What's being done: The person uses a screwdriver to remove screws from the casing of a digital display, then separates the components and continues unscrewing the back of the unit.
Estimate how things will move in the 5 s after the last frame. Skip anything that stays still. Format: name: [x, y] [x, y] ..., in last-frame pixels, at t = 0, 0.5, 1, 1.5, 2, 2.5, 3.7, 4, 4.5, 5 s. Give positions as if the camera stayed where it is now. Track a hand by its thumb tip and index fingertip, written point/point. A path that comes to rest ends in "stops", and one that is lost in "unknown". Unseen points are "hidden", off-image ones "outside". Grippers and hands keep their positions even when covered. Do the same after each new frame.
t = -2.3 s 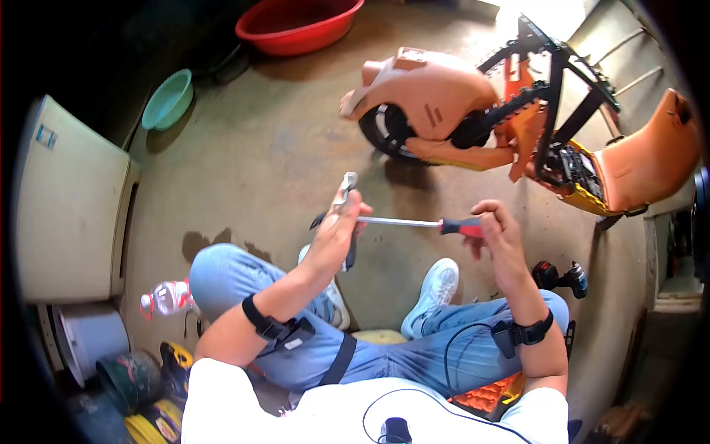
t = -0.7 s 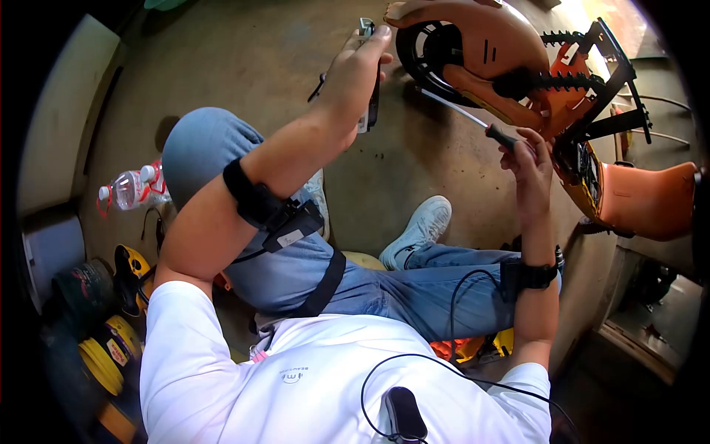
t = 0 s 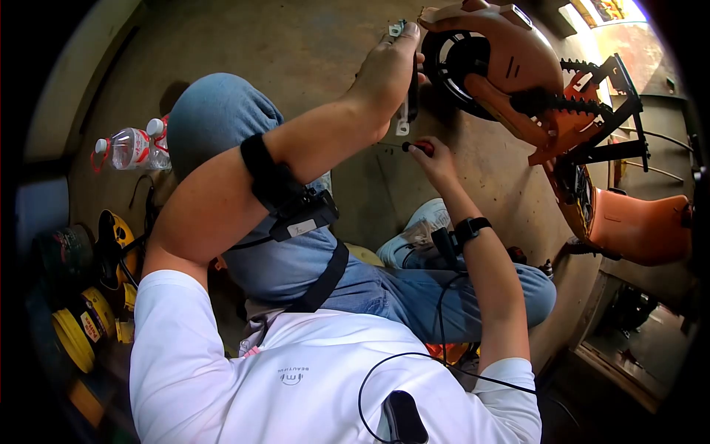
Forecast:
red and black screwdriver: [409, 147] [404, 144] [468, 126] [537, 149] [536, 156] [546, 158] [535, 156] [534, 158] [544, 162] [521, 166]
black digital display with metal bracket: [408, 80] [408, 81] [396, 67] [430, 80] [454, 78] [457, 63] [466, 74] [464, 79] [463, 83] [457, 90]
small dark screw: hidden hidden [413, 102] [469, 80] [481, 83] [490, 82] [475, 95] [473, 99] [472, 108] [434, 123]
left hand: [416, 23]/[420, 44] [416, 24]/[420, 46] [424, 30]/[412, 37] [471, 58]/[451, 51] [492, 71]/[474, 52] [487, 82]/[481, 47] [473, 95]/[493, 61] [470, 99]/[489, 67] [463, 46]/[483, 59] [467, 41]/[477, 65]
right hand: [411, 145]/[419, 140] [401, 146]/[409, 138] [491, 134]/[489, 129] [581, 186]/[569, 161] [581, 192]/[567, 169] [594, 188]/[580, 169] [589, 177]/[574, 165] [580, 178]/[572, 165] [592, 183]/[580, 169] [575, 185]/[562, 168]

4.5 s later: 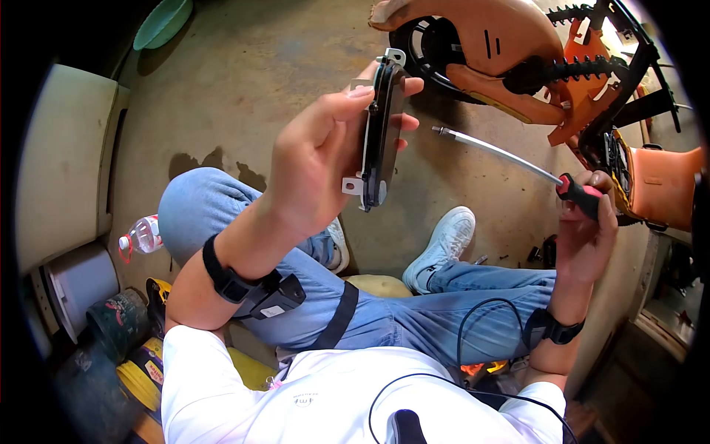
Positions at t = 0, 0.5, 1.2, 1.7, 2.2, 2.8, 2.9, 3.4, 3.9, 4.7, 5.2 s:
red and black screwdriver: [544, 174] [508, 192] [496, 187] [481, 186] [476, 185] stops
black digital display with metal bracket: [382, 131] [382, 139] [376, 133] [366, 127] [366, 130] [363, 128] [369, 133] [368, 135] [364, 128] [364, 124] [359, 123]
small dark screw: [437, 129] [389, 168] [378, 164] [362, 160] [361, 162] [356, 160] [359, 165] [360, 166] [356, 163] [355, 167] [369, 156]
left hand: [357, 86]/[408, 77] [363, 73]/[408, 84] [368, 75]/[396, 75] [358, 77]/[369, 62] [361, 80]/[372, 65] [360, 78]/[370, 63] [365, 81]/[374, 67] [366, 85]/[377, 73] [355, 75]/[372, 66] [325, 76]/[361, 61] [320, 77]/[353, 67]
right hand: [610, 195]/[593, 173] [583, 207]/[566, 180] [577, 203]/[556, 179] [556, 194]/[539, 170] [553, 181]/[532, 163] [570, 178]/[543, 163] [555, 184]/[534, 170] [559, 185]/[530, 173] [560, 183]/[536, 164] [556, 185]/[528, 167] [540, 205]/[529, 164]

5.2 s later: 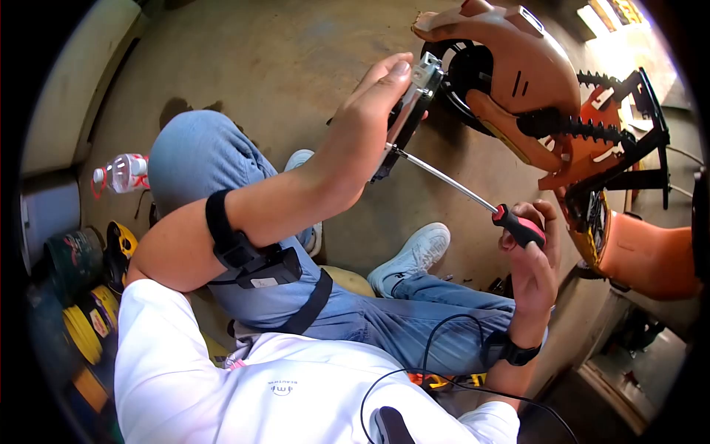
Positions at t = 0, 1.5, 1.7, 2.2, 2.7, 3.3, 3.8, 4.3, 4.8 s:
red and black screwdriver: [484, 203] [489, 204] [485, 201] [480, 195] [475, 199] [494, 194] [419, 183] [405, 178] [423, 168]
black digital display with metal bracket: [407, 117] [410, 130] [404, 127] [387, 117] [384, 119] [403, 135] [380, 130] [369, 125] [358, 110]
small dark screw: [395, 150] [397, 149] [395, 148] [380, 142] [382, 144] hidden hidden hidden hidden
left hand: [393, 61]/[415, 64] [400, 76]/[424, 83] [399, 72]/[424, 81] [386, 67]/[414, 78] [383, 67]/[411, 76] [451, 85]/[448, 69] [408, 100]/[417, 103] [400, 95]/[405, 107] [389, 80]/[385, 74]
right hand: [541, 234]/[535, 198] [539, 228]/[527, 210] [542, 233]/[537, 201] [537, 231]/[537, 197] [520, 229]/[512, 208] [542, 221]/[522, 200] [430, 182]/[437, 173] [410, 176]/[420, 169] [442, 169]/[444, 164]

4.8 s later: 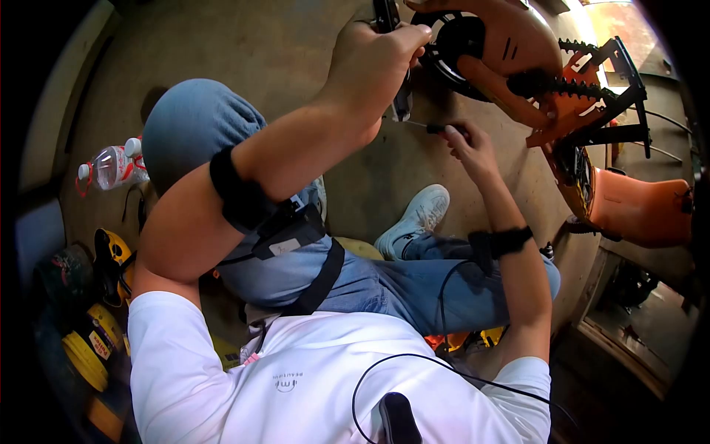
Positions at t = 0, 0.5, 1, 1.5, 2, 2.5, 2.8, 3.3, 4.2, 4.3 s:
red and black screwdriver: [429, 128] [530, 123] [535, 133] [533, 136] [545, 144] [550, 142] [543, 153] [519, 167] [507, 163] [505, 161]
black digital display with metal bracket: [395, 58] [410, 67] [431, 61] [436, 54] [463, 37] [454, 55] [437, 66] [429, 71] [426, 75] [425, 75]
small dark screw: hidden [464, 48] [460, 54] [473, 53] [485, 76] [482, 69] [455, 97] [416, 136] [410, 136] [409, 134]
left hand: [432, 31]/[418, 28] [446, 27]/[431, 27] [472, 36]/[453, 22] [478, 38]/[459, 18] [499, 71]/[499, 45] [500, 69]/[486, 33] [449, 31]/[462, 43] [442, 30]/[454, 45] [450, 37]/[454, 48] [449, 36]/[452, 45]
right hand: [449, 127]/[448, 123] [573, 163]/[560, 142] [577, 176]/[567, 153] [578, 179]/[569, 155] [588, 180]/[585, 157] [593, 181]/[588, 158] [592, 187]/[584, 160] [574, 190]/[566, 164] [562, 182]/[556, 162] [562, 179]/[555, 160]

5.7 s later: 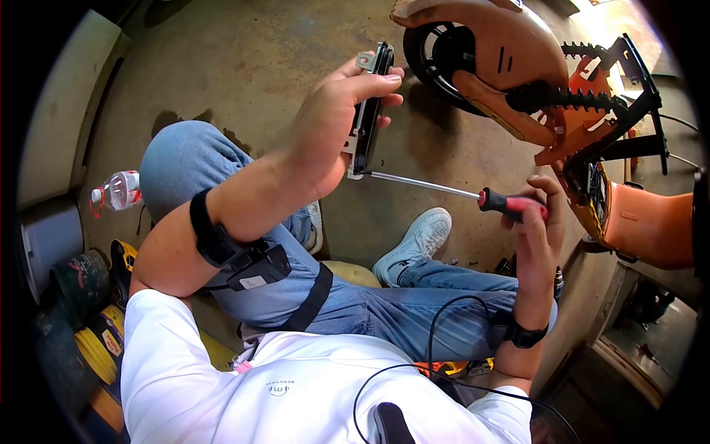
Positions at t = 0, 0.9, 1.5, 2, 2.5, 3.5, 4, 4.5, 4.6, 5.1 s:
left hand: [391, 70]/[396, 65] [385, 78]/[387, 60] [383, 77]/[381, 52] [378, 70]/[378, 48] [381, 72]/[379, 51] [378, 75]/[373, 46] [377, 69]/[375, 47] [376, 73]/[373, 46] stops
right hand: [539, 201]/[532, 174] [523, 199]/[525, 175] [524, 189]/[515, 171] [532, 191]/[518, 176] [527, 195]/[520, 174] [521, 196]/[513, 176] [527, 196]/[518, 175] [526, 196]/[520, 174] [518, 194]/[513, 174] [518, 195]/[514, 180]

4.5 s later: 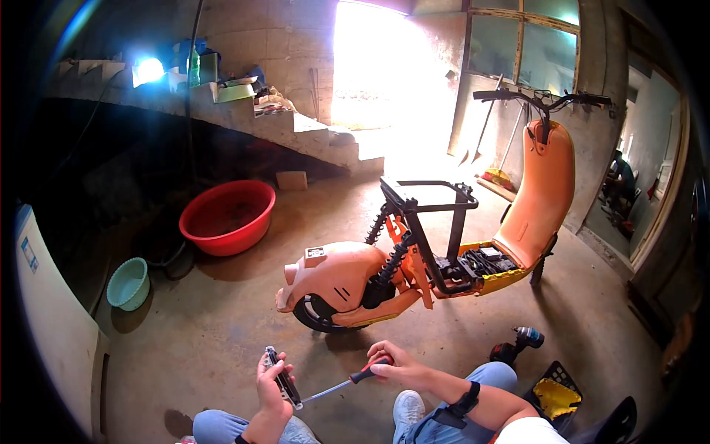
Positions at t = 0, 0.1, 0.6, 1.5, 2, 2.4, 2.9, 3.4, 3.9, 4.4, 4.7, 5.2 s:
red and black screwdriver: [349, 381] [351, 382] [351, 382] [350, 384] [348, 384] [347, 386] [346, 386] [354, 374] [353, 384] [349, 387] [349, 381] [342, 349]
black digital display with metal bracket: [283, 379] [286, 380] [286, 380] [284, 379] [281, 377] [280, 378] [282, 379] [275, 376] [272, 372] stops
left hand: [279, 361]/[272, 349] [280, 362]/[273, 349] [280, 362]/[273, 349] [279, 362]/[271, 348] [278, 361]/[269, 346] [277, 361]/[267, 346] [279, 363]/[270, 348] [271, 359]/[272, 351] [263, 358]/[271, 353] stops
right hand: [372, 359]/[369, 351] [372, 360]/[371, 353] [373, 361]/[372, 355] [371, 366]/[368, 365] [371, 368]/[366, 364] [370, 372]/[364, 368] [369, 371]/[364, 370] [375, 365]/[370, 360] [355, 383]/[357, 373] [349, 386]/[352, 376] [350, 380]/[355, 372] [360, 341]/[359, 341]

